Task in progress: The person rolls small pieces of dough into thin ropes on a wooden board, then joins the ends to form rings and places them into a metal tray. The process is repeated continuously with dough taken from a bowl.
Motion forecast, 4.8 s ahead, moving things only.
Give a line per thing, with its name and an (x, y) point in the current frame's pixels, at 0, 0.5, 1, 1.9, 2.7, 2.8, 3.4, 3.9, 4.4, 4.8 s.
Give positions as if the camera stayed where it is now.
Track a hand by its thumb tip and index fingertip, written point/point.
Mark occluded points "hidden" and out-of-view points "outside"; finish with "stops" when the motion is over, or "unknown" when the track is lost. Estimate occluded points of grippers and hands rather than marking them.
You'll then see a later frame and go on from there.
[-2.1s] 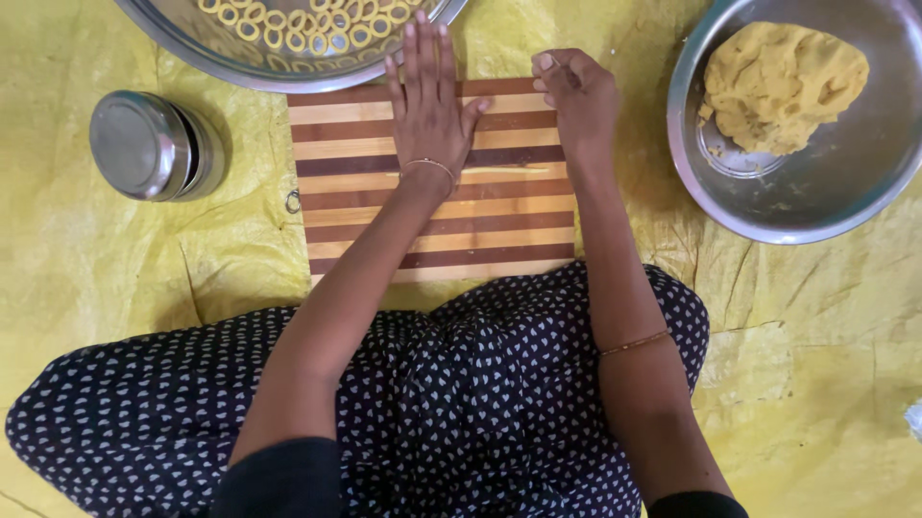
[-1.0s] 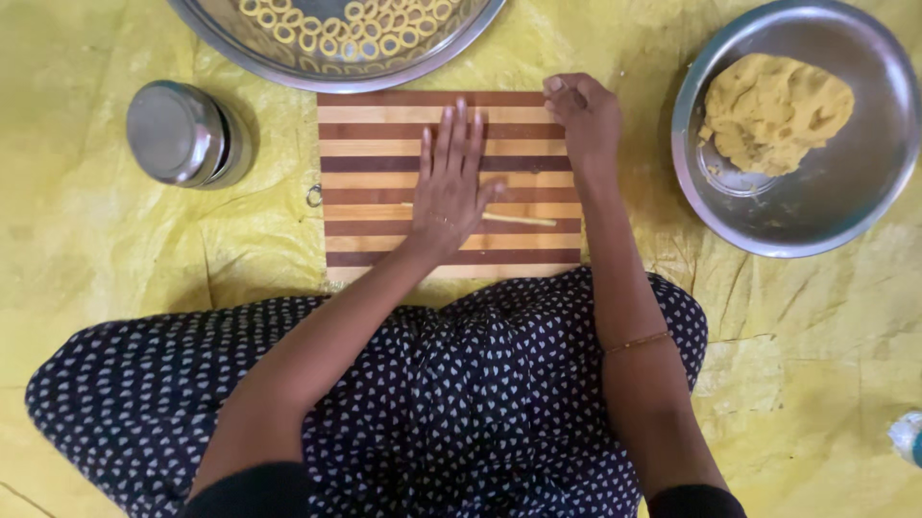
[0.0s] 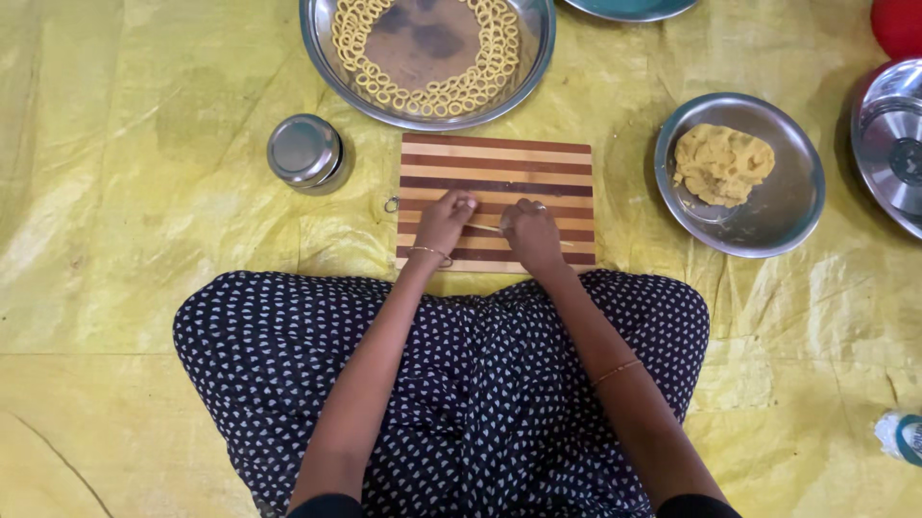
thin yellow dough rope: (490, 229) (507, 220) (507, 211) (496, 216) (503, 223) (503, 224) (506, 226) (492, 224) stops
small yellow dough ring: hidden hidden hidden hidden hidden hidden hidden (471, 192) (484, 204) (484, 205)
left hand: (473, 203)/(474, 204) (485, 215)/(495, 214) (479, 234)/(486, 229) (483, 213)/(484, 207) (488, 218)/(492, 206) (488, 219)/(491, 206) (483, 213)/(485, 208) (470, 193)/(473, 191) (480, 205)/(482, 199) (480, 208)/(480, 200)
right hand: (504, 228)/(505, 227) (518, 214)/(514, 202) (511, 215)/(511, 197) (498, 221)/(498, 203) (501, 216)/(503, 197) (500, 216)/(503, 198) (500, 215)/(502, 198) (482, 230)/(476, 218) (494, 205)/(493, 194) (493, 205)/(492, 196)

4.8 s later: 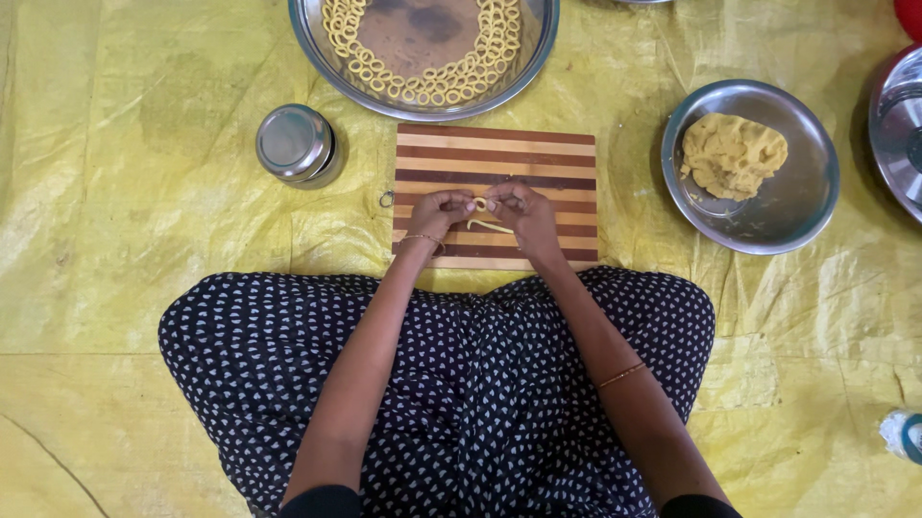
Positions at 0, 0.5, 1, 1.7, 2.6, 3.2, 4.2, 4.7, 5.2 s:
thin yellow dough rope: (490, 226) (490, 226) (490, 226) (490, 226) (490, 226) (490, 226) (499, 226) (507, 223) (519, 215)
small yellow dough ring: (480, 204) (480, 205) (478, 204) (479, 189) (415, 82) (415, 85) (419, 68) stops
left hand: (475, 207)/(475, 199) (475, 207)/(476, 201) (472, 205)/(473, 199) (453, 177)/(460, 180) (446, 170)/(456, 172) (445, 171)/(453, 173) (464, 222)/(462, 208) (462, 227)/(464, 213) (532, 212)/(506, 168)
right hand: (488, 205)/(488, 196) (488, 207)/(487, 198) (487, 204)/(487, 197) (486, 189)/(485, 179) (424, 78)/(414, 76) (427, 77)/(413, 71) (542, 230)/(535, 227) (551, 219)/(545, 211) (551, 199)/(553, 187)

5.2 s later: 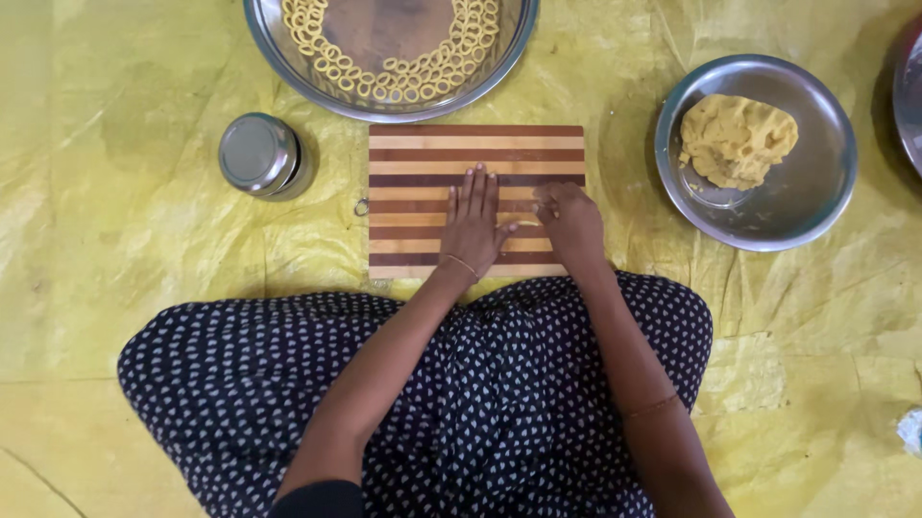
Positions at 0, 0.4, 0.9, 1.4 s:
thin yellow dough rope: (504, 224) (490, 194) (485, 236) (487, 185)
left hand: (519, 220)/(490, 171) (526, 168)/(502, 110) (533, 249)/(516, 193) (537, 142)/(510, 89)

